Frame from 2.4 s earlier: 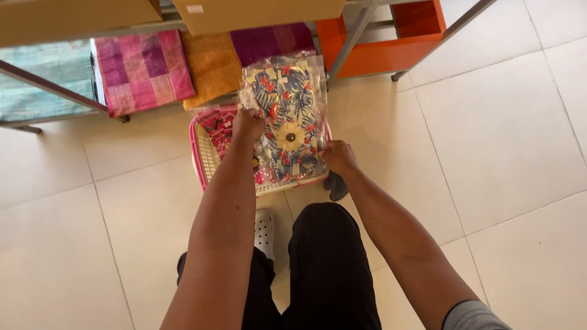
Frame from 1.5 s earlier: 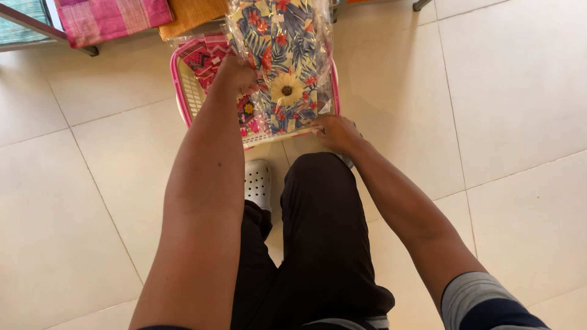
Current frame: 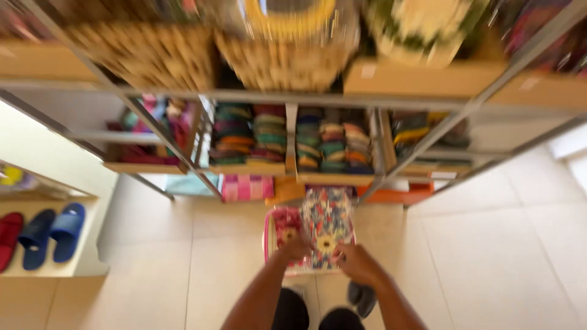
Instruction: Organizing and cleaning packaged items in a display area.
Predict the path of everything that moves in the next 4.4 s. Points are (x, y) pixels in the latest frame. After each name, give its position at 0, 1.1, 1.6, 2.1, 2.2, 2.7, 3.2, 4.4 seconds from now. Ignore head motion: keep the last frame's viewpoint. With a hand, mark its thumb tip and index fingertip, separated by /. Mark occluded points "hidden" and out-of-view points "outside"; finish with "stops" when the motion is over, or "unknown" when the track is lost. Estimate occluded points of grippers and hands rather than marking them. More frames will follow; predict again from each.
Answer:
dark gray cleaning cloth: (361, 297) (76, 44) outside outside outside outside outside outside
left hand: (309, 256)/(312, 253) (69, 22)/(100, 36) outside outside outside outside outside outside
right hand: (335, 259)/(337, 259) outside outside outside outside outside outside outside

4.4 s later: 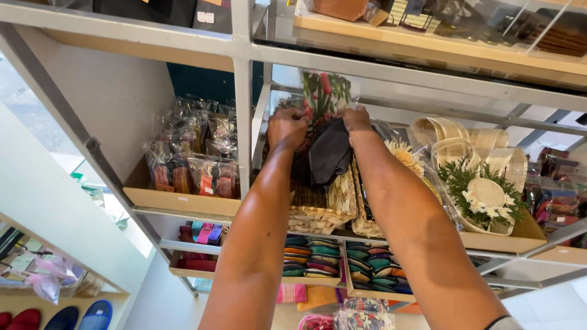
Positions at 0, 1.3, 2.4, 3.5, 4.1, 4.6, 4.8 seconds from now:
dark gray cleaning cloth: (327, 154) (391, 207) outside outside outside outside outside
green and red floral pouch in clear plastic: (323, 101) (383, 158) outside outside outside outside outside
left hand: (305, 118)/(300, 115) (361, 176)/(381, 159) outside outside outside outside outside
right hand: (345, 110)/(355, 104) (439, 151)/(419, 142) outside outside outside outside outside

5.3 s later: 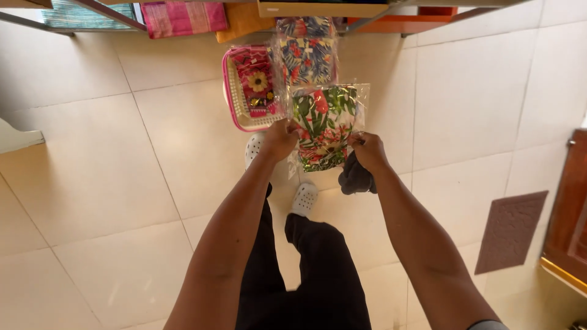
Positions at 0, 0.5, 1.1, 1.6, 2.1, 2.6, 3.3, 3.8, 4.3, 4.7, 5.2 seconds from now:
dark gray cleaning cloth: (357, 176) (346, 114) (343, 110) (335, 120) (291, 110) (294, 116) (325, 121) (287, 243) outside hidden hidden
green and red floral pouch in clear plastic: (324, 126) (317, 73) (317, 70) (311, 85) (243, 74) (252, 72) (200, 57) stops
left hand: (298, 130)/(295, 130) (295, 70)/(294, 70) (290, 59)/(288, 60) (293, 76)/(291, 78) (221, 82)/(222, 85) (232, 73)/(226, 71) (212, 89)/(204, 87) (253, 191)/(271, 189) (173, 247)/(228, 198) unknown
right hand: (351, 139)/(349, 137) (347, 83)/(343, 82) (341, 81)/(343, 79) (329, 93)/(330, 92) (276, 79)/(275, 77) (279, 82)/(283, 83) (310, 99)/(312, 98) (274, 245)/(273, 235) unknown

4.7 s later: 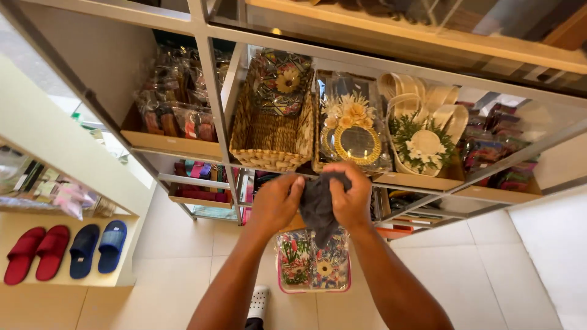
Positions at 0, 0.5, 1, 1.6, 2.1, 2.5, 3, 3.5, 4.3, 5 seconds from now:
dark gray cleaning cloth: (320, 206) (271, 140) (279, 143) (280, 142) (277, 138) (277, 143) (282, 141) (293, 159) (275, 162) (278, 168)
stack of patterned pouches in clear plastic: (280, 82) (280, 82) (274, 75) (276, 82) (272, 83) (272, 89) (275, 103) (276, 106) (278, 101) (282, 105)
rectangular woven wicker basket: (272, 124) (272, 124) (272, 124) (272, 124) (272, 124) (272, 124) (266, 125) (265, 121) (236, 75) (236, 75)
left hand: (303, 181)/(304, 183) (258, 91)/(252, 95) (249, 74)/(242, 71) (250, 67)/(244, 58) (245, 62)/(236, 46) (248, 66)/(241, 61) (249, 75)/(246, 67) (252, 81)/(249, 80) (266, 82)/(263, 80) (268, 75)/(259, 71)
right hand: (334, 180)/(328, 172) (274, 86)/(274, 85) (273, 101)/(272, 99) (269, 99)/(270, 98) (271, 95)/(276, 83) (272, 99)/(280, 86) (257, 151)/(257, 143) (262, 163)/(261, 163) (272, 119)/(272, 117) (270, 124)/(271, 123)

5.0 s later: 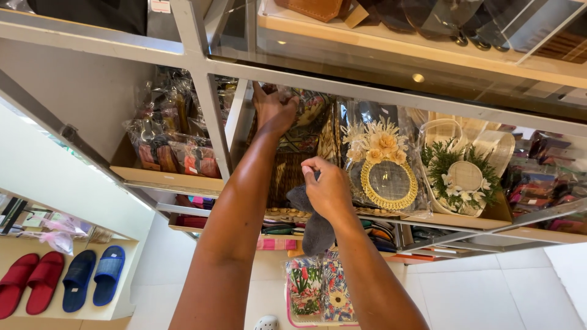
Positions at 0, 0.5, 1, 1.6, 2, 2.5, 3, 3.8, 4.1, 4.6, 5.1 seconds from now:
dark gray cleaning cloth: (314, 223) (315, 222) (314, 221) (311, 212) (309, 236) (301, 218) (293, 254) (367, 279) (408, 292) outside outside
stack of patterned pouches in clear plastic: (303, 119) (299, 124) (303, 128) (310, 137) (329, 158) (321, 141) (310, 155) (360, 225) (399, 211) (424, 303) (381, 305)
left hand: (297, 98)/(286, 90) (298, 100)/(289, 97) (304, 106)/(297, 106) (306, 169)/(313, 157) (281, 203)/(286, 196) (276, 192)/(278, 184) (255, 203)/(269, 195) (268, 316)/(312, 325) outside (381, 314)/(403, 311) (362, 316)/(360, 305)
right hand: (304, 168)/(304, 164) (305, 169)/(305, 166) (305, 168)/(304, 167) (322, 163)/(327, 144) (333, 135)/(337, 112) (342, 146)/(336, 137) (380, 174)/(346, 153) (514, 191)/(488, 167) (541, 223)/(520, 211) (467, 288)/(479, 272) (401, 318)/(400, 318)

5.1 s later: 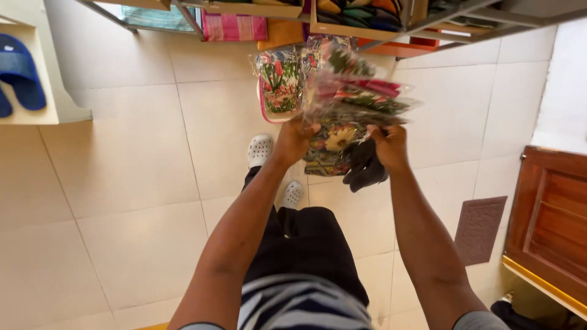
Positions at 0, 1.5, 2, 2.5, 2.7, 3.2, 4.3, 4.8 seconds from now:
dark gray cleaning cloth: (364, 167) (321, 127) (320, 125) (320, 146) (311, 146) (312, 236) (253, 83) (243, 107)
stack of patterned pouches in clear plastic: (344, 115) (305, 111) (310, 127) (312, 120) (285, 178) stops
left hand: (317, 128)/(317, 116) (280, 98)/(278, 96) (280, 94)/(275, 94) (274, 103)/(263, 102) (275, 113)/(269, 114) (293, 194)/(310, 194) outside outside
right hand: (367, 128)/(366, 129) (319, 97)/(318, 97) (318, 104)/(321, 97) (309, 131)/(307, 124) (306, 128)/(305, 121) (319, 261)/(326, 232) outside (218, 4)/(220, 3)

